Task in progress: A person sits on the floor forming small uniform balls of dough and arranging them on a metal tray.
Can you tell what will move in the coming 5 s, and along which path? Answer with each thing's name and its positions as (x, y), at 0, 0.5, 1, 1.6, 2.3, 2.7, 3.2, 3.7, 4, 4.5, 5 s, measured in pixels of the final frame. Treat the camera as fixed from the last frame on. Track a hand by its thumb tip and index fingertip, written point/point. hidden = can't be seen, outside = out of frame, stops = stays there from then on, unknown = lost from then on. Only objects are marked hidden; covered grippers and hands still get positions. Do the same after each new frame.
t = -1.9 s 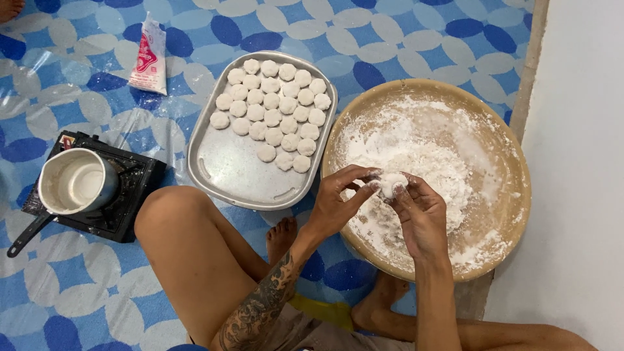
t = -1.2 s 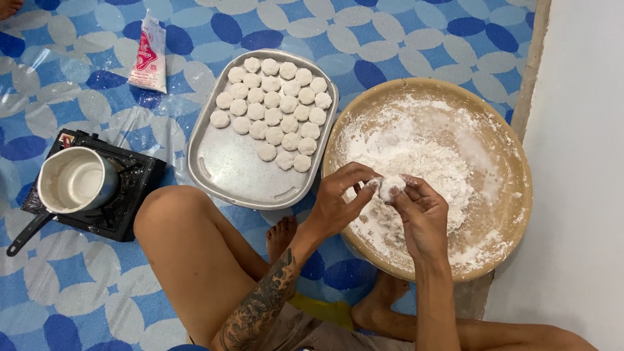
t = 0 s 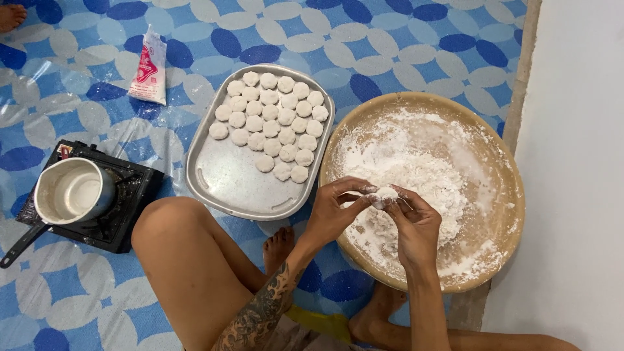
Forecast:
white dough ball: (384, 197) (381, 195) (378, 192) (378, 191) (373, 191) (318, 168) (241, 158) (248, 157) (253, 153) stops
left hand: (375, 197)/(375, 188) (373, 198)/(372, 181) (367, 193)/(364, 184) (366, 190)/(367, 182) (362, 196)/(364, 178) (315, 176)/(313, 160) (249, 167)/(238, 151) (252, 169)/(246, 153) (254, 166)/(241, 146) (399, 236)/(413, 207) (421, 213)/(433, 190)
right hand: (386, 202)/(391, 191) (387, 202)/(397, 186) (390, 201)/(396, 189) (387, 200)/(395, 186) (374, 204)/(384, 186) (323, 173)/(326, 161) (264, 175)/(261, 156) (281, 174)/(273, 158) (385, 191)/(377, 174) (441, 240)/(434, 216) (447, 218)/(451, 188)

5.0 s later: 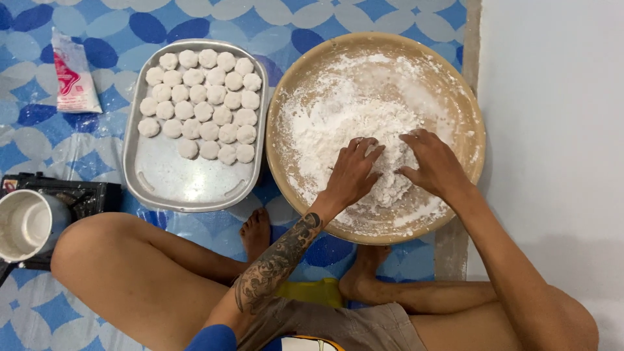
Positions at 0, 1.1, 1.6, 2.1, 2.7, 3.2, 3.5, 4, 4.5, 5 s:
white dough ball: hidden (404, 163) (397, 161) (407, 167) (342, 111) (332, 117) (338, 116) (337, 110) (331, 113) (311, 133)
left hand: (376, 173)/(383, 147) (370, 173)/(377, 156) (370, 170)/(372, 144) (333, 174)/(332, 151) (308, 162)/(304, 141) (299, 159)/(299, 141) (296, 158)/(296, 141) (298, 160)/(298, 142) (298, 161)/(297, 138) (301, 144)/(295, 124)
right hand: (404, 173)/(402, 140) (399, 173)/(405, 161) (386, 168)/(391, 155) (395, 179)/(404, 168) (335, 121)/(337, 102) (333, 120)/(329, 117) (338, 126)/(335, 113) (335, 118)/(334, 106) (333, 118)/(330, 110) (315, 148)/(322, 127)

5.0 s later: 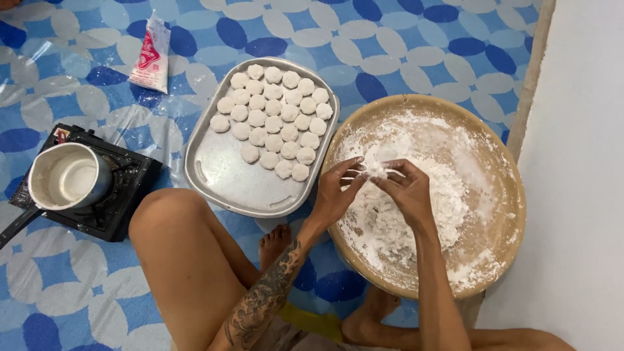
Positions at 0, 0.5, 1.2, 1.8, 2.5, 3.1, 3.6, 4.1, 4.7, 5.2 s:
white dough ball: (374, 169) (384, 188) (411, 189) (387, 160) (393, 149) (365, 154) (367, 151) (376, 172) (384, 191) (386, 193)
left hand: (365, 176)/(362, 157) (381, 194)/(382, 179) (364, 183)/(367, 177) (387, 210)/(391, 207) (370, 200)/(377, 185) (361, 207)/(367, 195) (363, 201)/(366, 189) (365, 178)/(367, 164) (378, 197)/(378, 184) (381, 200)/(379, 186)
right hand: (373, 182)/(384, 166) (387, 193)/(390, 182) (409, 192)/(411, 181) (385, 166)/(387, 157) (388, 152)/(397, 142) (364, 158)/(363, 154) (366, 158)/(367, 150) (376, 185)/(385, 166) (390, 193)/(392, 185) (390, 200)/(391, 186)

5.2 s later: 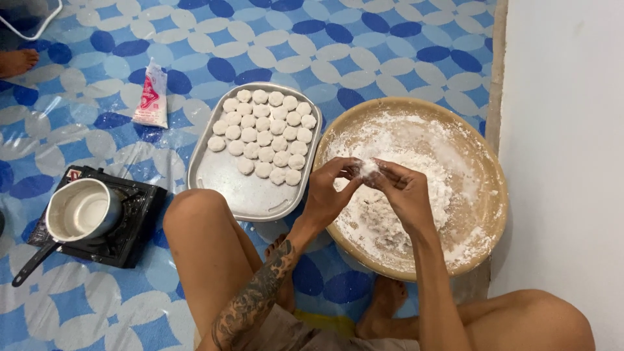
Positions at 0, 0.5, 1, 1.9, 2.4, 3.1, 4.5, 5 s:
white dough ball: (368, 169) (364, 172) (365, 173) (364, 170) (365, 170) (371, 160) (359, 152) (363, 144)
left hand: (364, 175)/(360, 161) (361, 181)/(363, 162) (360, 182)/(362, 163) (363, 178)/(358, 157) (358, 170)/(359, 164) (343, 174)/(342, 158) (334, 182)/(333, 161) (332, 181)/(330, 160)
right hand: (372, 174)/(372, 163) (368, 176)/(364, 164) (366, 176)/(360, 165) (370, 164)/(364, 162) (375, 167)/(366, 165) (368, 165)/(378, 152) (363, 154)/(357, 148) (359, 151)/(360, 142)

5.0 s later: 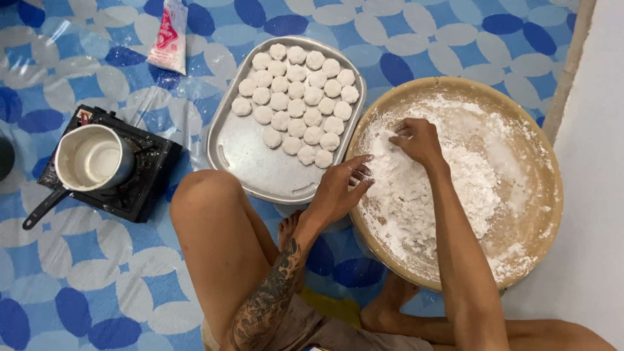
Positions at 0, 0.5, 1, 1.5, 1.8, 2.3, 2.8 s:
white dough ball: (400, 134) (389, 137) (405, 143) (403, 142) (401, 143) (402, 144) (403, 184)
left hand: (368, 183)/(368, 157) (366, 185)/(368, 159) (365, 185)/(368, 162) (365, 187)/(370, 163) (366, 188)/(371, 165) (369, 176)/(376, 160) (397, 189)/(398, 168)
right hand: (394, 141)/(396, 131) (387, 141)/(388, 132) (405, 146)/(402, 137) (417, 140)/(416, 129) (402, 148)/(402, 138) (400, 157)/(406, 139) (407, 206)/(413, 183)

